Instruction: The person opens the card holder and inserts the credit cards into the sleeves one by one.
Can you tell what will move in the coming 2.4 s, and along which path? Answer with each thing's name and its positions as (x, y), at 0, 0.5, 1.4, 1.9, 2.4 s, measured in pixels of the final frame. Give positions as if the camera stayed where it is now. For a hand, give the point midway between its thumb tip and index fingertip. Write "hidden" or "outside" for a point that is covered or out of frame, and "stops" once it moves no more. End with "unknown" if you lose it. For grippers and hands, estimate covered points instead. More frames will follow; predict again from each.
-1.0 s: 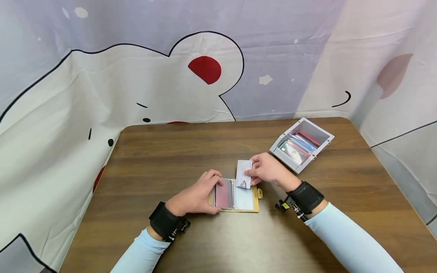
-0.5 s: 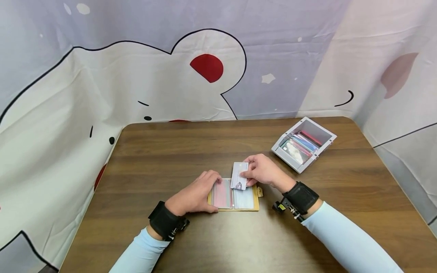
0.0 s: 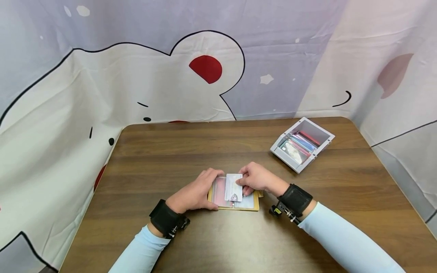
yellow card holder: (234, 195) (236, 194) (237, 193) (240, 191) (253, 191)
left hand: (223, 192) (225, 189) (220, 193) (228, 184) (256, 193)
right hand: (238, 184) (233, 184) (268, 192) stops

